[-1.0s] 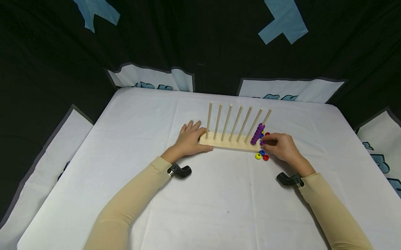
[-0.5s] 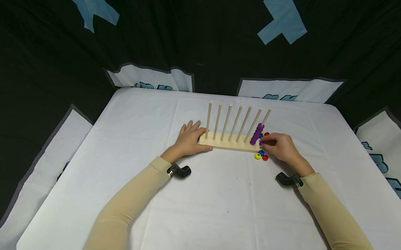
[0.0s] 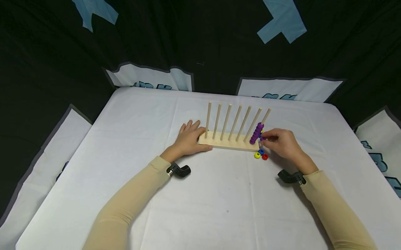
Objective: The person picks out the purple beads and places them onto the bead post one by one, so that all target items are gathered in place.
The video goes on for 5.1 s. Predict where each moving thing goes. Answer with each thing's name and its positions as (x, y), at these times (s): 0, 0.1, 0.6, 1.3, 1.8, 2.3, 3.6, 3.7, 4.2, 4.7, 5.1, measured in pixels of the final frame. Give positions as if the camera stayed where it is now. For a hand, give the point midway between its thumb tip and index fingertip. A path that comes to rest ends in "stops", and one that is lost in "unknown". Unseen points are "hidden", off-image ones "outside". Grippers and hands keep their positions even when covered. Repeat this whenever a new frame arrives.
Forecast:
purple bead: (263, 138) (263, 137) (267, 130) (274, 119) (276, 110) (274, 105) (271, 107) stops
right hand: (257, 140) (257, 139) (261, 131) (267, 119) (269, 111) (268, 106) (265, 108) stops

